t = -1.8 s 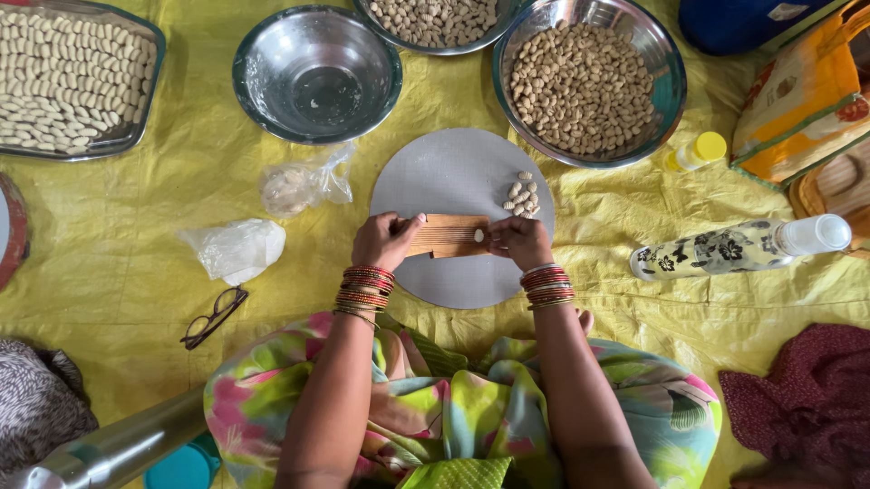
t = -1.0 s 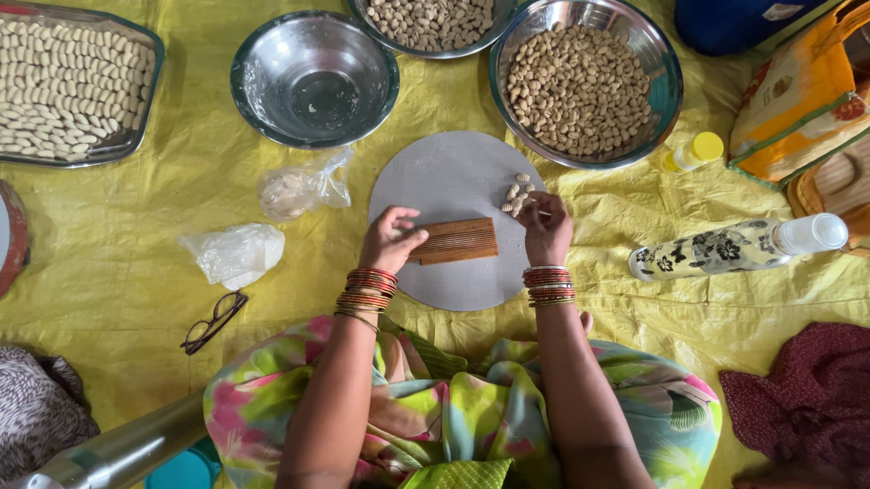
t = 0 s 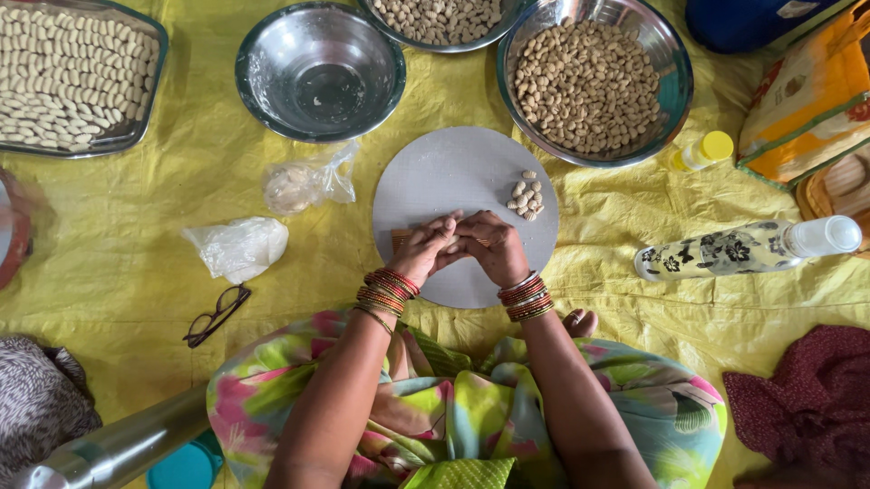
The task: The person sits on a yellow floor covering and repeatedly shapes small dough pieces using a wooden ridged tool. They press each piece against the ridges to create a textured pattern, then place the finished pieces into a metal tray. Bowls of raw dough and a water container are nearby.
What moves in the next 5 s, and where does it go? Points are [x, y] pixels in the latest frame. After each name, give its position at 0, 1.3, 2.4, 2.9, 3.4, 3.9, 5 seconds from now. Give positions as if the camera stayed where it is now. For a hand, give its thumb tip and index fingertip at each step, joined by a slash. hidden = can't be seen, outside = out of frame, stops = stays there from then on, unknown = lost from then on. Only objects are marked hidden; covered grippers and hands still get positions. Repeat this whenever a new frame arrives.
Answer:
ridged wooden paddle: [438, 243] [438, 243] [438, 243] [438, 242] [442, 238] [441, 241] [443, 223]
left hand: [449, 222]/[464, 216] [459, 238]/[464, 243] [472, 245]/[476, 231] [447, 212]/[430, 251] [442, 211]/[433, 234] [420, 211]/[413, 222] [407, 199]/[412, 228]
right hand: [460, 247]/[451, 227] [506, 219]/[500, 205] [498, 216]/[492, 221] [497, 214]/[491, 223] [491, 218]/[483, 215] stops

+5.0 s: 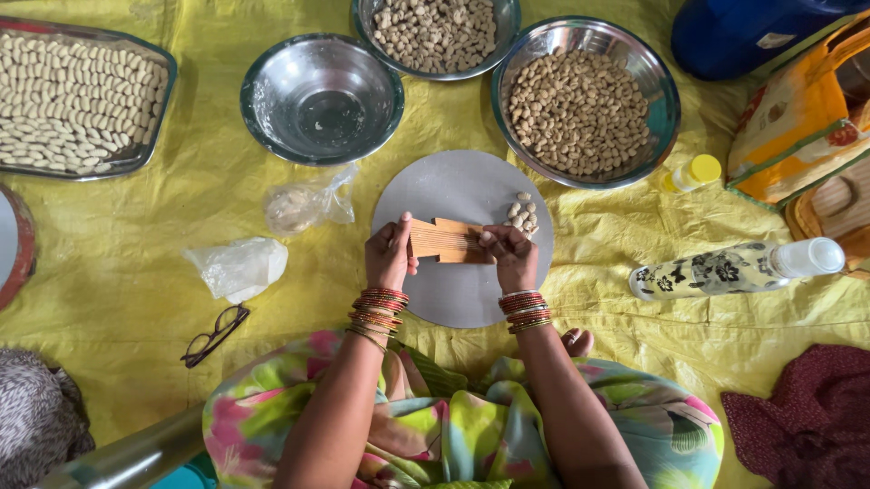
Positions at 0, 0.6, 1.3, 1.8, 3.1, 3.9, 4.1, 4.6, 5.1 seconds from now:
small dough piece: hidden hidden hidden [462, 254] [478, 252] [508, 244] [516, 242] [536, 237] [536, 238]
left hand: [406, 215]/[411, 244] [437, 234]/[426, 252] [435, 235]/[419, 259] [433, 238]/[419, 256] [427, 236]/[406, 263] [412, 225]/[400, 256] [407, 230]/[395, 251] [399, 241]/[391, 222] [430, 234]/[442, 228]
right hand: [486, 236]/[486, 231] [489, 234]/[484, 230] [466, 255]/[462, 247] [468, 255]/[466, 248] [490, 254]/[488, 250] [475, 257]/[481, 245] [497, 248]/[499, 239] [544, 241]/[548, 226] [443, 280]/[439, 241]

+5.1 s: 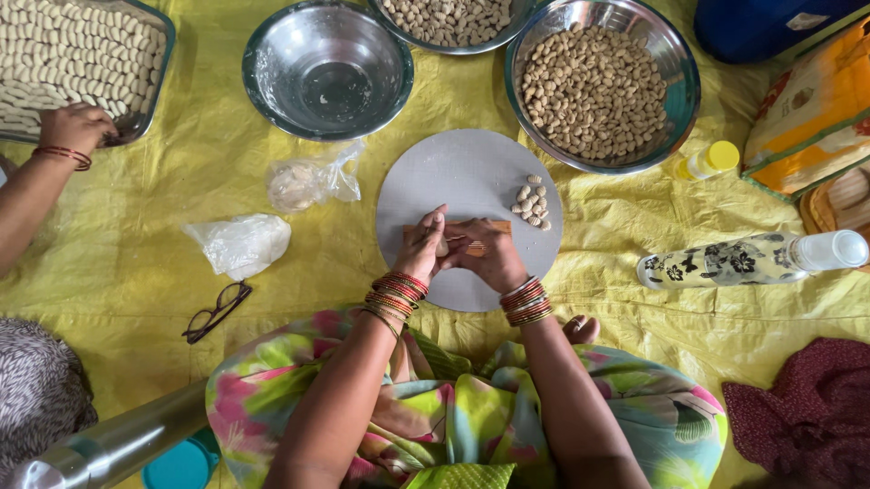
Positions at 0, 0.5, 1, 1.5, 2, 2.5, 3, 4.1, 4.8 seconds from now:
left hand: [435, 218]/[447, 212] [457, 227]/[470, 250] [463, 229]/[459, 252] [456, 236]/[464, 232] [443, 236]/[452, 214] [462, 245]/[461, 224] [463, 228]/[441, 244] [397, 235]/[392, 232] [437, 220]/[410, 244]
right hand: [447, 266]/[444, 226] [466, 248]/[459, 238] [473, 235]/[464, 231] [503, 218]/[499, 209] [499, 214]/[501, 211] [506, 213]/[502, 210] [504, 214]/[499, 211] [517, 212]/[503, 214] [504, 213]/[493, 221]

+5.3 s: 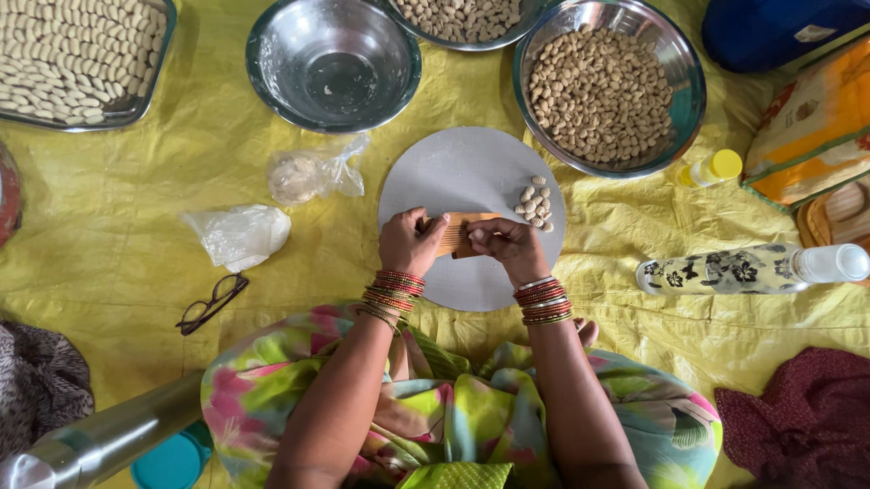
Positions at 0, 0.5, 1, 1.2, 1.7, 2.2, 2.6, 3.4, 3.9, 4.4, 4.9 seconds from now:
small dough piece: [496, 229] [485, 232] [475, 235] [477, 235] [483, 233] [489, 233] [502, 231] [529, 227] [527, 231] hidden hidden
left hand: [448, 215]/[424, 238] [448, 216]/[423, 237] [447, 216]/[426, 236] [447, 216]/[425, 235] [447, 217]/[423, 238] [447, 216]/[423, 237] [434, 212]/[410, 242] [447, 235]/[443, 230] [441, 217]/[454, 206] [466, 228]/[479, 243] [467, 225]/[459, 257]
right hand: [480, 235]/[473, 229] [476, 237]/[473, 230] [480, 237]/[480, 230] [484, 237]/[483, 228] [491, 236]/[488, 229] [500, 234]/[497, 230] [494, 230]/[494, 225] [541, 222]/[543, 218] [456, 258]/[451, 228] [472, 248]/[467, 235] [471, 240]/[471, 234]

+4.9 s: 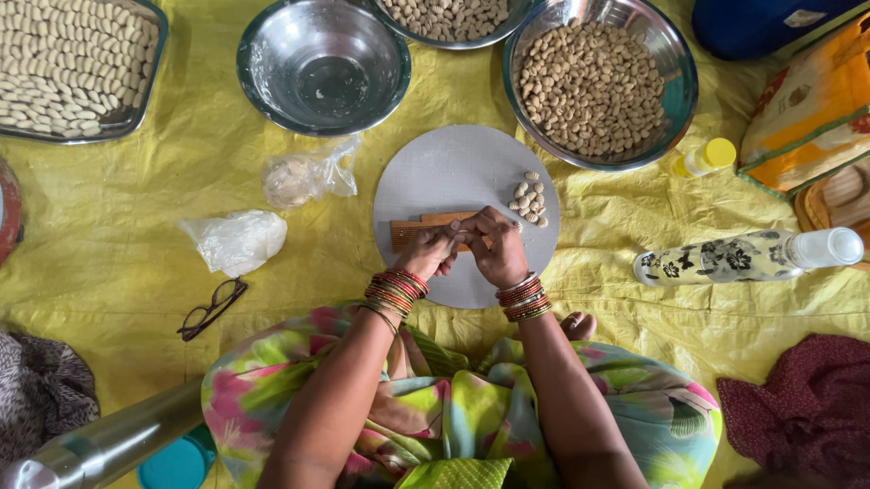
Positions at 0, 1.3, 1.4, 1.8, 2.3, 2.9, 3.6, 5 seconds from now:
large dough ball: hidden [447, 251] [449, 250] hidden hidden hidden [432, 216] [440, 231]
left hand: [457, 222]/[451, 254] [448, 223]/[463, 228] [452, 224]/[460, 248] [469, 242]/[465, 262] [427, 208]/[443, 217] [428, 200]/[421, 230] [445, 226]/[435, 193] [441, 206]/[443, 227]
right hand: [461, 237]/[461, 231] [459, 241]/[456, 232] [458, 241]/[460, 231] [488, 217]/[486, 206] [526, 233]/[516, 237] [539, 216]/[533, 218] [509, 220]/[507, 211] [510, 210]/[507, 206]

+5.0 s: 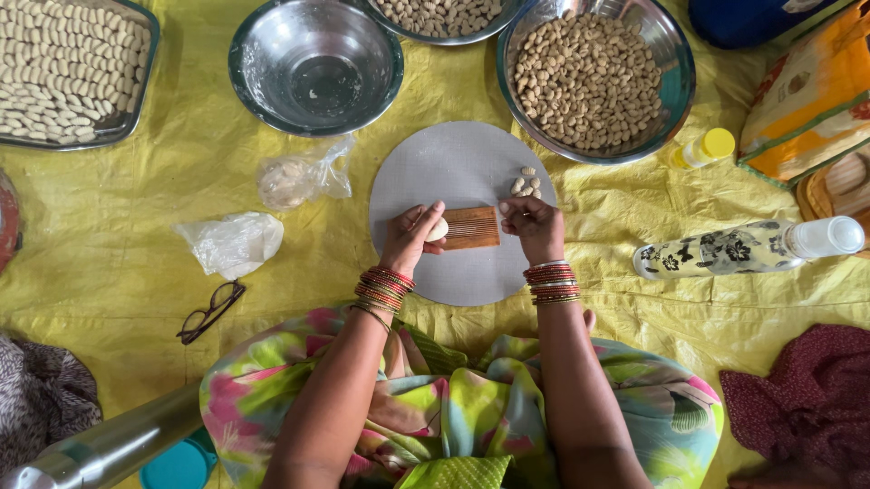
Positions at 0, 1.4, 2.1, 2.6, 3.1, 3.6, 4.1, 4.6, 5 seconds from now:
large dough ball: [436, 230] [383, 218] hidden hidden hidden hidden hidden hidden hidden
small dough piece: [504, 208] hidden [488, 210] hidden hidden hidden hidden hidden [459, 232]
left hand: [436, 205]/[439, 226] [383, 216]/[378, 211] [404, 219]/[379, 220] [423, 214]/[409, 227] [426, 214]/[412, 233] [425, 213]/[409, 233] [427, 213]/[414, 228] stops
right hand: [506, 208]/[504, 204] [497, 209]/[493, 210] [487, 209]/[476, 218] [487, 214]/[484, 215] [484, 221]/[482, 218] [493, 217]/[491, 213] [458, 234]/[455, 225] [457, 236]/[458, 227] [465, 235]/[465, 226]

